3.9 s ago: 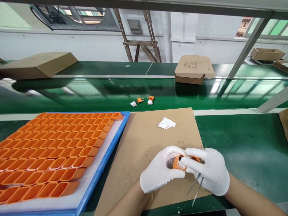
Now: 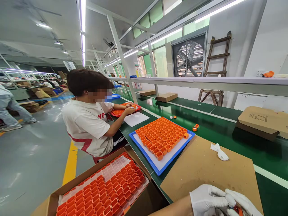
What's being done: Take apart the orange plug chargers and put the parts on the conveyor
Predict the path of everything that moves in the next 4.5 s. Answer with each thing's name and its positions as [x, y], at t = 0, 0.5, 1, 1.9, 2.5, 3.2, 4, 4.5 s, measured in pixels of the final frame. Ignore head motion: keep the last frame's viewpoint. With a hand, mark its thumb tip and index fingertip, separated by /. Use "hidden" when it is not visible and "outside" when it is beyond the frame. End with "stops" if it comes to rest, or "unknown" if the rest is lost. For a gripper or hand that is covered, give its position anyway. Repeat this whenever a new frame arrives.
orange charger shell: [159, 155] [161, 155] [201, 168] [232, 176] [232, 171] [237, 174] [241, 177] [242, 181]
orange plug cap with circuit board: hidden hidden [235, 198] [244, 192] [251, 191] [246, 193] [242, 197] [246, 206]
metal tweezers: hidden hidden [243, 205] [261, 207] [269, 211] outside outside outside
left hand: [232, 204]/[235, 207] [168, 159]/[168, 156] [201, 168]/[201, 162] [234, 177]/[236, 183] [232, 187]/[227, 171] [236, 196]/[237, 179] [238, 199]/[242, 184] [236, 195]/[240, 184]

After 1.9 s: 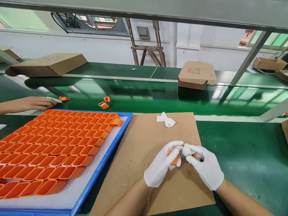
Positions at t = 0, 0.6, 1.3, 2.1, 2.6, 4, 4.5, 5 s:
orange charger shell: [173, 157] [173, 151] [177, 154] [184, 153] [186, 153] [189, 162] [188, 173] [190, 169]
orange plug cap with circuit board: [189, 154] [193, 151] [189, 156] [192, 154] [196, 156] [201, 167] [200, 170] [198, 174]
metal tweezers: [201, 157] [207, 161] [204, 176] [198, 184] [188, 194] [202, 152] stops
left hand: [179, 148]/[183, 148] [179, 157]/[172, 144] [182, 166]/[181, 152] [184, 167]/[185, 156] [183, 162]/[185, 152] [186, 170]/[187, 155] [193, 181]/[193, 163] [190, 174]/[190, 160]
right hand: [187, 157]/[183, 147] [193, 153]/[191, 144] [191, 161]/[185, 152] [192, 163]/[184, 163] [192, 170]/[187, 152] [186, 164]/[189, 169] unknown

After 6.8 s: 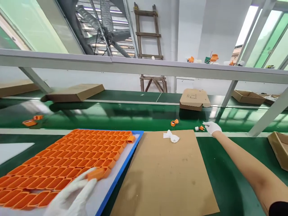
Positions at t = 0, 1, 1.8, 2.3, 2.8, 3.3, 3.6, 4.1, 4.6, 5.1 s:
orange charger shell: [96, 174] [183, 164] [183, 160] [185, 163] [184, 159] [185, 154] [189, 151] stops
orange plug cap with circuit board: [200, 128] [194, 158] [196, 164] [194, 166] [194, 165] [198, 158] [199, 158] [200, 153] [196, 159] [196, 162]
metal tweezers: hidden [206, 161] [204, 162] [203, 159] [207, 162] [210, 158] [209, 161] [211, 160] [205, 168] [203, 174]
left hand: [97, 175]/[92, 184] [192, 158]/[191, 159] [191, 167]/[191, 157] [192, 168]/[194, 159] [190, 166]/[191, 159] [189, 165]/[184, 152] [188, 164]/[188, 155] [183, 151]/[190, 157] [186, 152]/[188, 155] [189, 154]/[190, 156]
right hand: [204, 125]/[205, 124] [193, 160]/[192, 155] [192, 160]/[194, 167] [192, 159]/[189, 161] [192, 167]/[188, 157] [197, 158]/[195, 151] [199, 159]/[198, 162] [202, 157]/[199, 144] [196, 161]/[195, 151] [198, 164]/[195, 154]

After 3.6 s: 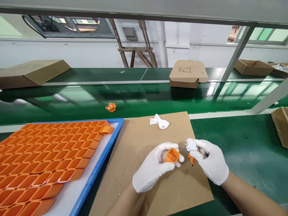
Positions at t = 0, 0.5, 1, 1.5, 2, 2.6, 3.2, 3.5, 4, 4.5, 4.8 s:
orange charger shell: [171, 157] [173, 153] [174, 154] [175, 156] [176, 158] [175, 159] [175, 156] [175, 156] [178, 158] [176, 155] [177, 155]
orange plug cap with circuit board: [191, 151] [193, 147] [187, 155] [187, 156] [186, 158] [188, 155] [187, 158] [186, 158] [187, 160] [187, 156] [185, 155]
metal tweezers: [205, 154] [207, 157] [199, 169] [196, 174] [194, 175] [196, 171] [197, 174] [194, 176] [190, 179] [193, 177] [193, 171]
left hand: [175, 164]/[177, 149] [169, 145]/[180, 150] [174, 147]/[178, 146] [177, 149]/[180, 148] [180, 152]/[180, 150] [178, 155]/[183, 148] [175, 150]/[179, 149] [177, 150]/[180, 150] [182, 153]/[182, 152] [179, 150]/[179, 148] [181, 152]/[180, 148]
right hand: [192, 151]/[190, 155] [195, 150]/[191, 138] [188, 156]/[184, 147] [190, 157]/[186, 148] [191, 158]/[186, 160] [192, 155]/[188, 147] [187, 159]/[186, 150] [188, 158]/[185, 152] [194, 161]/[185, 158] [191, 160]/[182, 149] [194, 158]/[184, 147]

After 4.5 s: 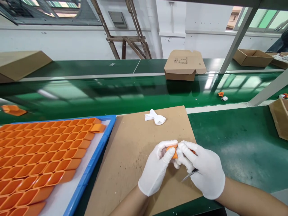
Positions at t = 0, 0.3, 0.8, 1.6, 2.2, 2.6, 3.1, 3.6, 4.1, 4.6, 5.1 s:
orange charger shell: [172, 152] [174, 152] [175, 152] [168, 154] [169, 150] [168, 153] [170, 154] [173, 154] [176, 156] [172, 151] [174, 160]
orange plug cap with circuit board: [184, 152] [182, 152] [185, 152] [184, 154] [184, 154] [181, 156] [181, 156] [182, 156] [187, 152] [180, 149] [184, 158]
metal tweezers: [190, 174] [190, 168] [194, 161] [195, 164] [205, 159] [201, 170] [196, 177] [188, 179] [200, 161] [193, 172] [202, 149]
left hand: [176, 147]/[176, 144] [177, 148]/[177, 144] [174, 147]/[178, 144] [180, 152]/[175, 147] [166, 146]/[172, 139] [168, 150]/[174, 143] [171, 153]/[175, 145] [177, 155]/[177, 147] [179, 159]/[176, 149] [176, 156]/[172, 145] [174, 167]/[176, 152]
right hand: [189, 156]/[178, 146] [192, 154]/[181, 143] [190, 156]/[180, 140] [184, 154]/[178, 147] [184, 154]/[182, 146] [186, 155]/[179, 148] [188, 157]/[174, 160] [193, 161]/[181, 159] [183, 156]/[178, 149] [180, 159]/[174, 147] [180, 161]/[177, 153]

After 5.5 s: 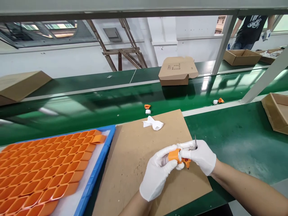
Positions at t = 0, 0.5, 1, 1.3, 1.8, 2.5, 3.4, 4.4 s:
orange charger shell: [175, 156] [176, 162] [171, 152] [169, 151] [170, 158] [169, 161] [168, 159] [161, 158]
orange plug cap with circuit board: [185, 160] [181, 172] [180, 151] [179, 146] [182, 149] [182, 150] [178, 157] [186, 153]
metal tweezers: [196, 144] [184, 161] [190, 163] [197, 161] [195, 158] [198, 157] [197, 174] [190, 145]
left hand: [179, 162]/[177, 147] [180, 166]/[179, 152] [172, 157]/[171, 145] [171, 153]/[167, 144] [169, 162]/[176, 151] [166, 166]/[171, 151] [172, 167]/[170, 151] [158, 156]/[157, 148]
right hand: [177, 157]/[175, 153] [174, 164]/[179, 164] [182, 154]/[173, 143] [189, 147]/[180, 149] [183, 150]/[181, 132] [184, 150]/[176, 145] [182, 159]/[172, 153] [183, 153]/[181, 136]

